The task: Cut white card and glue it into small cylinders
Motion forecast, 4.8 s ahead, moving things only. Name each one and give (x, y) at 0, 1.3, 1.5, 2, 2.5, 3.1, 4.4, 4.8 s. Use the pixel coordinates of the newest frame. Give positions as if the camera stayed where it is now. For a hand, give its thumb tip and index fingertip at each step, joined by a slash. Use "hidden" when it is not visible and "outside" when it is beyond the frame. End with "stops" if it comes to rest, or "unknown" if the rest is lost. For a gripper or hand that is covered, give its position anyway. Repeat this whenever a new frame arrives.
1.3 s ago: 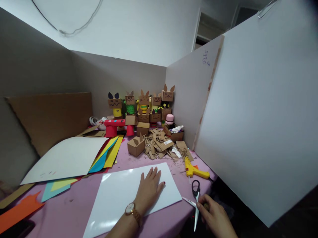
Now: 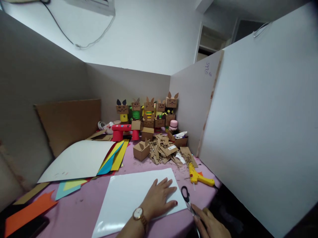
left hand: (179, 204)/(179, 189) (177, 202)/(177, 188) (180, 204)/(177, 188) (181, 205)/(180, 188) (181, 205)/(180, 188) (182, 205)/(179, 188) (179, 202)/(180, 189) (176, 198)/(180, 188)
right hand: (197, 215)/(191, 206) (200, 218)/(191, 208) (200, 217)/(191, 208) (196, 212)/(188, 205) (196, 214)/(188, 205) (197, 217)/(189, 209) (196, 223)/(188, 215) (192, 221)/(185, 214)

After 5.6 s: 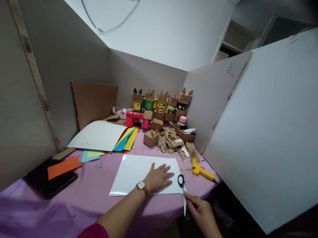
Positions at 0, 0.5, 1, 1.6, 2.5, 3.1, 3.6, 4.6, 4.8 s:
black-handled scissors: (183, 192) (184, 193) (182, 193) (178, 193) (178, 195) (175, 193) (172, 193) (175, 197) (175, 197)
glossy white card sheet: (148, 174) (148, 174) hidden hidden (149, 174) (149, 175) (150, 176) (153, 180) (153, 180)
right hand: (188, 200)/(181, 193) (188, 202)/(182, 195) (187, 202)/(181, 195) (184, 200)/(177, 194) (183, 205)/(177, 198) (179, 201)/(173, 194) (177, 203)/(171, 195) (181, 209)/(175, 200) (180, 208)/(174, 201)

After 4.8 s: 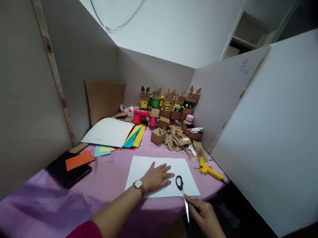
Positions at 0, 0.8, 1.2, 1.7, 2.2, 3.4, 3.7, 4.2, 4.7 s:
black-handled scissors: (183, 194) (180, 195) (182, 198) (179, 199) (176, 198) (170, 199) (167, 198) (165, 198) (166, 201)
right hand: (189, 205)/(182, 197) (185, 205)/(179, 198) (186, 208)/(179, 201) (184, 209)/(177, 201) (180, 209)/(175, 203) (174, 209)/(169, 201) (172, 208)/(167, 199) (169, 208)/(164, 199) (171, 211)/(166, 202)

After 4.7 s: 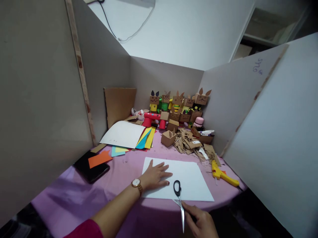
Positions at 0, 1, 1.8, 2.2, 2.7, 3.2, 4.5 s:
black-handled scissors: (179, 200) (183, 197) (182, 199) (182, 201) (180, 202) (178, 202) (172, 202)
right hand: (184, 210)/(179, 202) (187, 206)/(181, 198) (187, 208)/(180, 201) (186, 210)/(179, 203) (184, 212)/(178, 203) (182, 213)/(176, 204) (175, 212)/(169, 204)

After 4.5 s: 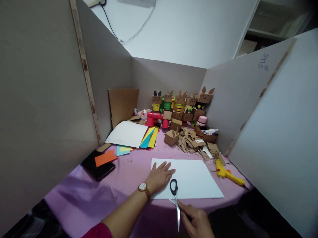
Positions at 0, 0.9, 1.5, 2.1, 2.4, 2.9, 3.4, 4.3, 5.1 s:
black-handled scissors: (176, 200) (175, 202) (169, 200) (166, 201) (167, 203) (164, 201) (163, 205) (160, 206) (181, 182)
left hand: (171, 176)/(176, 171) (168, 179)/(172, 173) (167, 176)/(172, 173) (164, 175)/(170, 169) (164, 177)/(169, 170) (162, 175)/(168, 170) unknown
right hand: (180, 210)/(174, 202) (178, 212)/(172, 204) (172, 210)/(167, 201) (168, 211)/(163, 203) (170, 213)/(165, 205) (166, 212)/(161, 203) (165, 214)/(159, 205) (163, 215)/(156, 206) unknown

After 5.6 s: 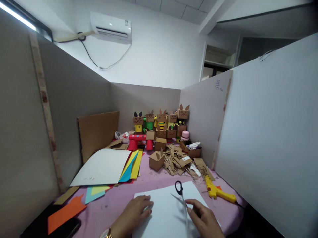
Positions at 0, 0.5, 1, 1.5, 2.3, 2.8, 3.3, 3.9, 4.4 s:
black-handled scissors: (183, 201) (181, 157) (181, 153) (181, 158) stops
glossy white card sheet: (170, 215) (176, 201) (173, 200) (173, 223) (175, 220) (173, 218) (166, 203) (165, 196) (160, 202)
left hand: (149, 211)/(155, 204) (149, 190)/(152, 192) (150, 191)/(152, 196) (152, 198)/(152, 203) (154, 199)/(155, 199) (153, 193)/(152, 189) (146, 185)/(150, 185) (143, 183)/(147, 186) (146, 191)/(149, 188)
right hand: (187, 210)/(184, 207) (179, 155)/(180, 155) (179, 154)/(179, 153) (170, 212)/(170, 196) (169, 206)/(169, 191) (168, 192)/(172, 191) (172, 178)/(176, 181) (172, 175)/(174, 178) (168, 186)/(166, 174)

